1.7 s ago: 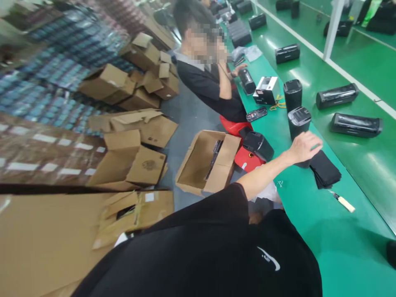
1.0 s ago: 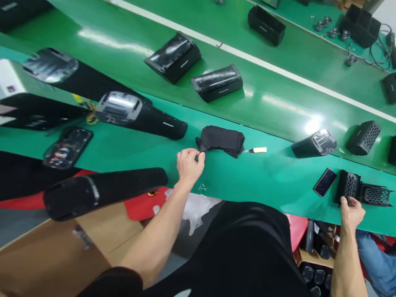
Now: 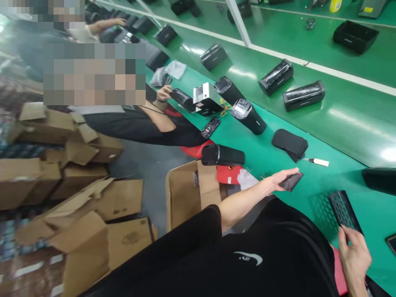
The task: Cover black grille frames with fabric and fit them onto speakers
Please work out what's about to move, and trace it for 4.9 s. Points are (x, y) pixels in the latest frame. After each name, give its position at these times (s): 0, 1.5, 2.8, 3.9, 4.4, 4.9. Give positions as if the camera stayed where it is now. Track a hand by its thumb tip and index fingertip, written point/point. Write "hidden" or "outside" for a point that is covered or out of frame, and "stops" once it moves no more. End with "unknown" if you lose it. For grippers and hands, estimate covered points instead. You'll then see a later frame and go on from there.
black fabric piece: hidden (329, 210) (337, 206) stops
black perforated grille frame: (344, 214) (333, 209) (339, 205) stops
right hand: (344, 233)/(344, 233) (351, 218)/(356, 223) (363, 215)/(368, 218) (362, 219)/(370, 221) stops

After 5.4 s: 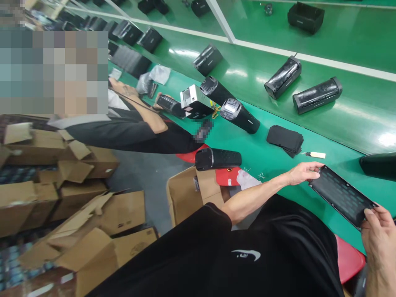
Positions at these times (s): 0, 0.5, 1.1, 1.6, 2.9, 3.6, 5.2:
black fabric piece: (342, 196) (343, 196) (343, 196) (343, 194) (324, 164) hidden hidden
black perforated grille frame: (343, 196) (344, 196) (344, 196) (344, 194) (324, 164) (335, 164) (360, 185)
black speaker body: (379, 166) (379, 166) (379, 166) (379, 166) (379, 166) (355, 181) (337, 241)
left hand: (323, 178)/(326, 168) (321, 181)/(330, 168) (322, 182)/(329, 168) (322, 181)/(329, 167) (306, 152)/(331, 158) (336, 157)/(356, 163) (344, 156)/(390, 105)
right hand: (364, 208)/(373, 210) (367, 210)/(377, 208) (367, 208)/(375, 208) (366, 207)/(374, 207) (381, 176)/outside (370, 158)/outside unknown

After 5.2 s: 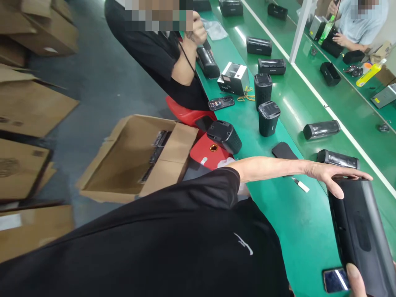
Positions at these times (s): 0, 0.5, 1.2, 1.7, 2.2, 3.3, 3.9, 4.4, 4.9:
black perforated grille frame: (337, 227) (337, 225) (317, 219) (325, 244) (319, 239) (299, 243) (310, 240) (338, 237) (363, 234)
black speaker body: (362, 235) (361, 223) (332, 217) (343, 238) (336, 234) (311, 236) (305, 240) (337, 240) (359, 233)
left hand: (339, 200)/(375, 185) (343, 188)/(354, 177) (332, 223)/(347, 195) (325, 214)/(339, 190) (324, 207)/(333, 191) (305, 216)/(308, 198) (310, 213)/(310, 208) (305, 193)/(302, 189) (283, 160)/(280, 160)

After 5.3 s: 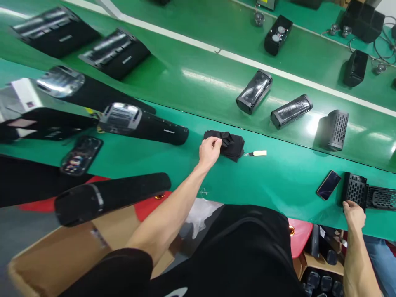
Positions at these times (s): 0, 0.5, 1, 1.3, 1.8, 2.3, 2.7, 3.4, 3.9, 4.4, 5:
black fabric piece: (226, 141) (214, 140) (234, 159) (257, 172) (218, 170) (260, 178) (286, 173) (291, 167) (294, 171) (284, 186) (282, 189)
black fabric piece: hidden hidden (238, 159) (261, 170) (229, 175) (234, 167) stops
black perforated grille frame: (355, 190) (354, 189) (295, 162) (294, 163) (294, 163) (294, 163) (294, 163) (293, 167) (295, 171) (285, 185) (283, 188)
black perforated grille frame: (356, 191) (354, 191) (294, 163) (286, 164) stops
left hand: (220, 140)/(221, 143) (203, 134)/(204, 140) (229, 149)/(235, 150) (261, 175)/(259, 175) (164, 157)/(175, 163) (249, 162)/(251, 168) (278, 162)/(275, 168) (281, 156)/(279, 150) (284, 162)/(282, 155) (269, 176)/(274, 163) (266, 173)/(272, 164)
right hand: (345, 201)/(348, 203) (355, 206)/(353, 205) (294, 177)/(297, 177) (263, 177)/(266, 174) (252, 173)/(257, 177) (282, 176)/(278, 169) (297, 181)/(296, 179) (305, 174)/(309, 173) (310, 174)/(313, 175) (303, 188)/(309, 189) (301, 191)/(307, 192)

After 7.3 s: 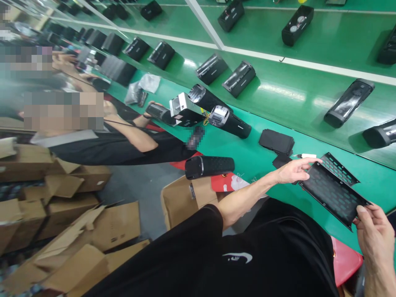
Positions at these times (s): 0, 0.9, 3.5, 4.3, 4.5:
black perforated grille frame: (334, 195) (335, 193) (326, 168) (332, 162) (314, 150)
black speaker body: (381, 134) (381, 134) (347, 150) (349, 147) (336, 135)
left hand: (313, 180)/(322, 162) (313, 175)/(321, 161) (324, 159)/(340, 139) (338, 146)/(345, 132) (341, 159)/(330, 118)
right hand: (358, 206)/(364, 209) (361, 205)/(366, 208) (330, 169)/(374, 128) (329, 176)/(389, 164) (362, 188)/outside

